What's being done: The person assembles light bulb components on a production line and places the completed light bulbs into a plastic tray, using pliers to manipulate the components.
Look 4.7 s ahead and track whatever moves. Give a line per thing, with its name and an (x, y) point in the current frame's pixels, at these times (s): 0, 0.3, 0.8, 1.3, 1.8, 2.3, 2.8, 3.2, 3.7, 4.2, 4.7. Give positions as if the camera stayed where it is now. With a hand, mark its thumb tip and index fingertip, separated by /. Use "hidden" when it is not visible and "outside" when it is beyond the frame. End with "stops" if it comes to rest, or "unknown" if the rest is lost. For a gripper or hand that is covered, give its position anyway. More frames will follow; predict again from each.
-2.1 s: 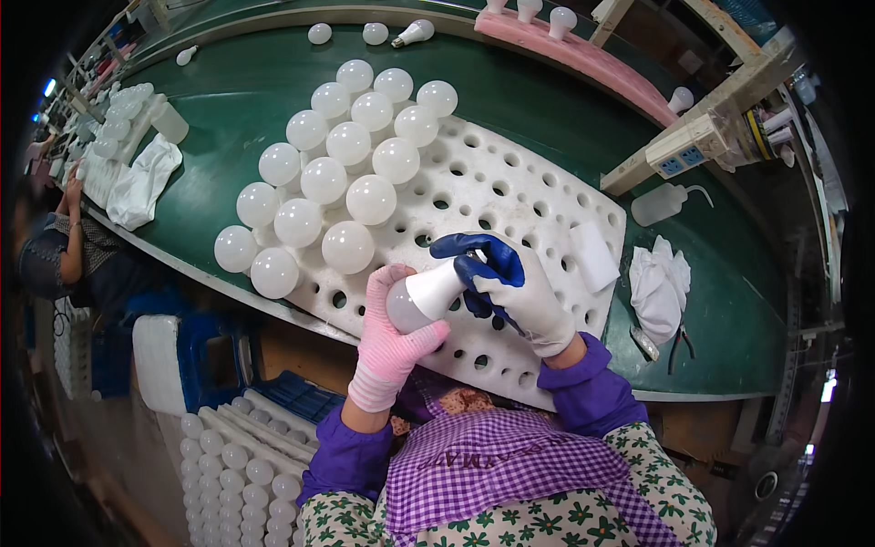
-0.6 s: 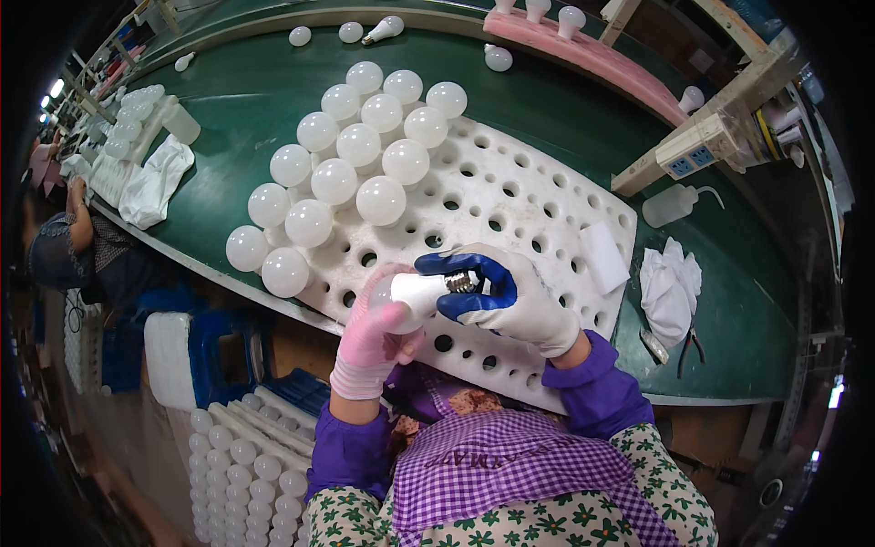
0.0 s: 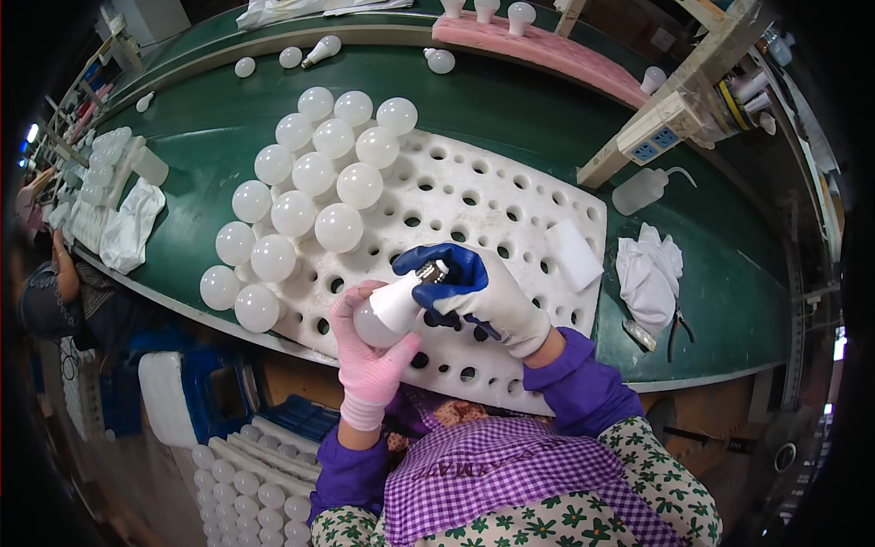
white LED bulb: (392, 306) (394, 308) (396, 314) (382, 55) stops
white LED bulb: (339, 227) (339, 227) (339, 227) (350, 247) (391, 299) (412, 306) (415, 289) (419, 296) (430, 287) (501, 114) (501, 114)
white LED bulb: (360, 185) (360, 185) (360, 185) (360, 185) (360, 185) (360, 185) (360, 185) (360, 185) (360, 185) (360, 185) (407, 260)
left hand: (418, 340)/(363, 289) (425, 334)/(378, 286) (373, 288)/(429, 301) (374, 264)/(315, 229) (413, 324)/(368, 272) (371, 316)/(421, 300) (436, 317)/(383, 271) (383, 283)/(419, 272) (402, 268)/(444, 274) (387, 221)/(335, 172) (424, 290)/(367, 235)
right hand: (418, 302)/(405, 268) (429, 284)/(416, 266) (446, 293)/(426, 261) (442, 263)/(426, 228) (425, 296)/(410, 267) (421, 309)/(408, 270) (444, 261)/(432, 251) (446, 273)/(430, 254) (444, 256)/(442, 248) (510, 193)/(520, 158) (454, 240)/(431, 225)

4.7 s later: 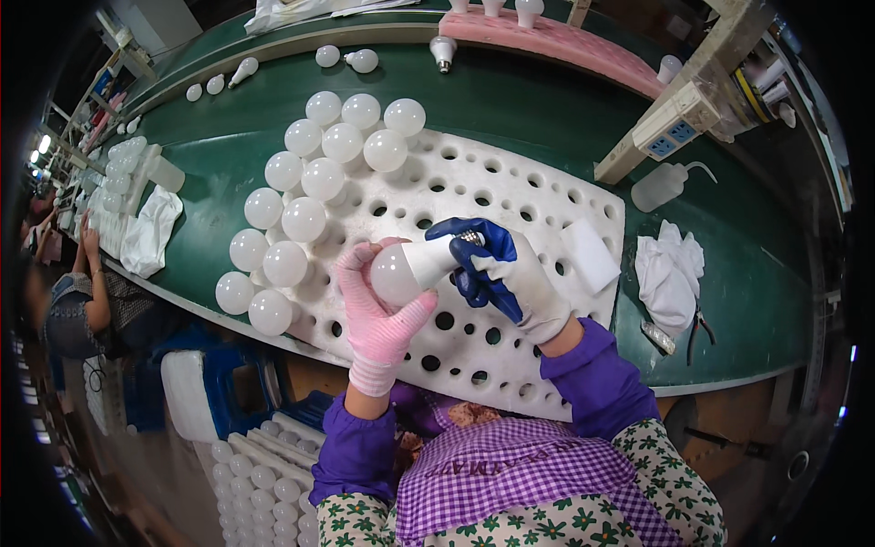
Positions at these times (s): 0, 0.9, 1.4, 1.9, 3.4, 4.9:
white LED bulb: (414, 267) (435, 292) (424, 284) (333, 66) stops
white LED bulb: (386, 150) (386, 150) (386, 150) (390, 153) (433, 292) (431, 296)
left hand: (432, 295)/(375, 242) (433, 325)/(415, 269) (416, 288)/(425, 263) (397, 175)/(378, 129) (391, 273)/(452, 276) (395, 283)/(411, 267)
right hand: (459, 246)/(438, 231) (452, 291)/(443, 250) (461, 259)/(447, 240) (464, 236)/(458, 199) (459, 254)/(438, 251) (452, 280)/(449, 261)

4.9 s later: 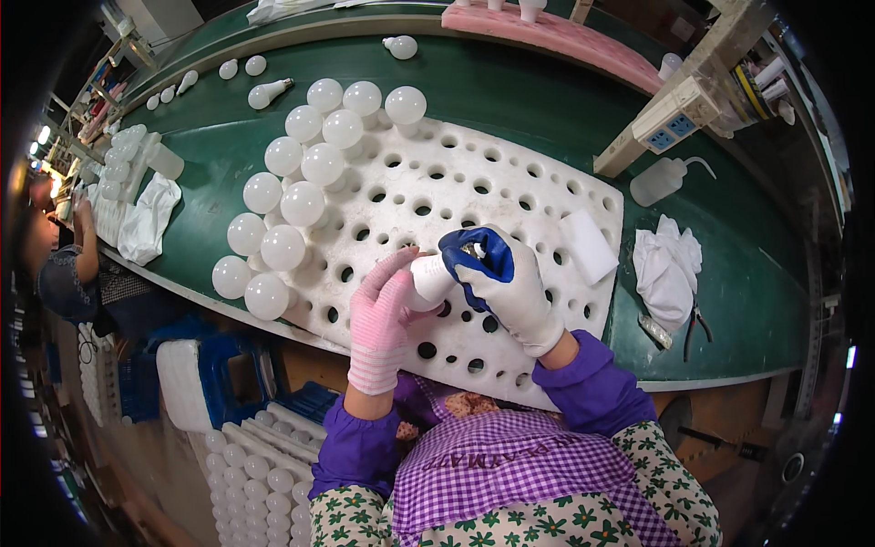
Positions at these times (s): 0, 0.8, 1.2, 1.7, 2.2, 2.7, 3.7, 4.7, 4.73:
white LED bulb: (431, 279) (424, 276) (422, 277) (419, 296) (432, 283) (440, 258) (375, 41) stops
white LED bulb: (405, 105) (405, 105) (405, 105) (405, 105) (405, 105) (405, 105) (424, 235) (424, 263) (424, 264)
left hand: (394, 267)/(410, 253) (409, 291)/(399, 246) (430, 305)/(407, 251) (397, 266)/(408, 260) (379, 277)/(420, 267) (401, 257)/(436, 254) (438, 261)/(400, 212) (443, 307)/(391, 246) (443, 306)/(390, 246)
right hand: (452, 265)/(449, 246) (453, 271)/(448, 245) (457, 262)/(450, 246) (434, 294)/(436, 267) (442, 282)/(434, 253) (461, 244)/(445, 222) (458, 221)/(445, 203) (473, 230)/(438, 221) (476, 225)/(438, 221)

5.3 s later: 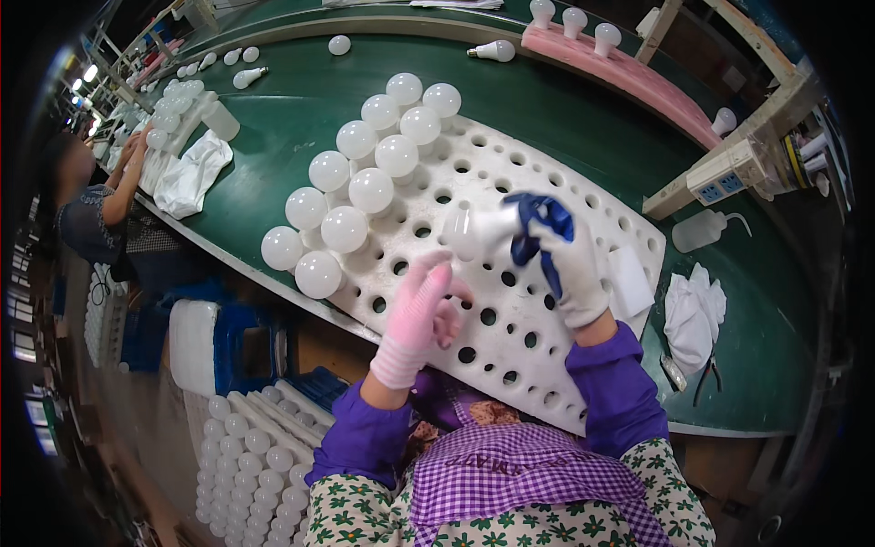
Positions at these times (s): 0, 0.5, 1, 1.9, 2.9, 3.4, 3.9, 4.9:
white LED bulb: (481, 228) (515, 67) stops
white LED bulb: (317, 273) (351, 288) (426, 305) (492, 300) (505, 316) (508, 303) (505, 299) (511, 309)
left hand: (445, 270)/(452, 263) (372, 308)/(317, 265) (451, 331)/(413, 276) (493, 333)/(470, 281) (502, 332)/(495, 287) (512, 328)/(488, 279) (512, 326)/(483, 275) (514, 332)/(497, 293)
right hand: (525, 222)/(521, 201) (458, 275)/(441, 252) (462, 295)/(448, 272) (574, 274)/(596, 232) (545, 321)/(526, 287) (541, 317)/(530, 279) (541, 317)/(530, 280) (548, 307)/(529, 278)

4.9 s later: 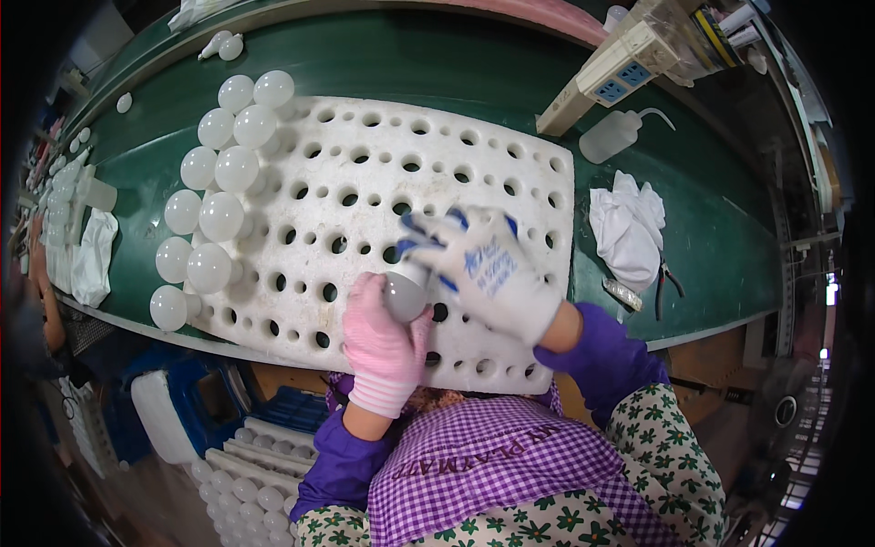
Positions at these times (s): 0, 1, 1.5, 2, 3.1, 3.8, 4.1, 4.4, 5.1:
white LED bulb: (406, 287) (395, 267) (383, 266) (390, 271) (393, 282) (404, 282) (403, 282) (406, 273) (397, 280)
white sponge block: hidden hidden (457, 216) hidden hidden (450, 219) (467, 212) (471, 217) (479, 230)
left hand: (420, 309)/(383, 276) (412, 295)/(364, 247) (383, 288)/(365, 260) (395, 287)/(377, 265) (348, 278)/(410, 272) (357, 281)/(427, 292) (355, 286)/(424, 285) (402, 305)/(393, 270) (423, 321)/(365, 269)
right hand: (448, 272)/(415, 247) (443, 263)/(426, 222) (457, 242)/(439, 193) (446, 263)/(410, 228) (444, 255)/(403, 228) (448, 247)/(420, 219) (455, 237)/(446, 183) (451, 293)/(437, 232) (467, 267)/(462, 203)

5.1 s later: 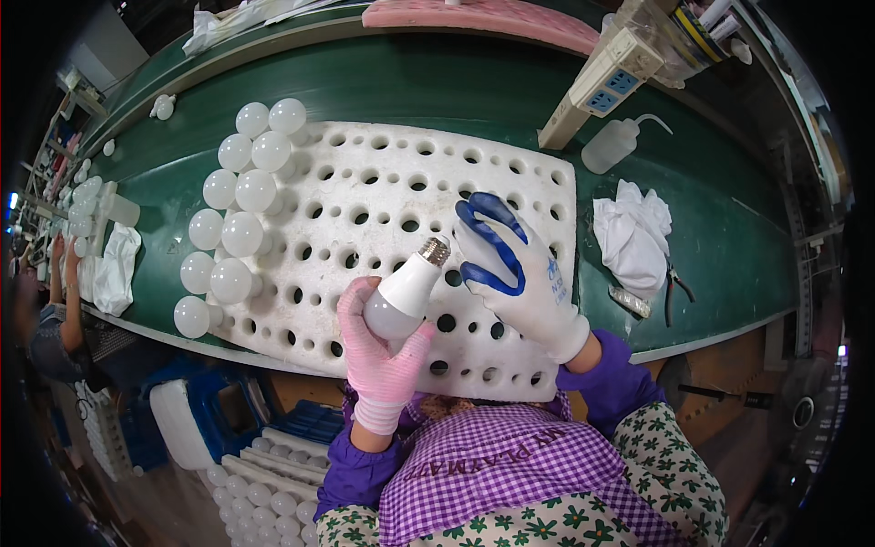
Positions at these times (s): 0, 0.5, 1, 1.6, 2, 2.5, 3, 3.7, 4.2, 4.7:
white LED bulb: (403, 293) (400, 286) (414, 286) (494, 296) (583, 239) (603, 256) (606, 274) (595, 244) (612, 261) (594, 266)
white sponge block: (479, 243) (490, 218) (497, 223) stops
white cloth rag: (632, 237) (632, 237) (632, 237) (629, 225) (665, 257) (666, 259) (672, 267) (674, 255) (646, 260) (653, 245)
left hand: (429, 331)/(373, 283) (425, 322)/(371, 276) (440, 326)/(377, 273) (474, 304)/(479, 281) (556, 226)/(585, 240) (617, 264)/(600, 238) (609, 247)/(605, 257) (558, 226)/(595, 249) (594, 246)/(599, 249) (599, 282)/(580, 241)
right hand: (468, 279)/(461, 219) (470, 247)/(462, 198) (540, 234)/(550, 193) (619, 255)/(643, 229) (666, 269)/(670, 235) (627, 267)/(635, 234) (624, 279)/(635, 233) (669, 258)/(658, 235) (607, 292)/(616, 244) (613, 274)/(615, 235)

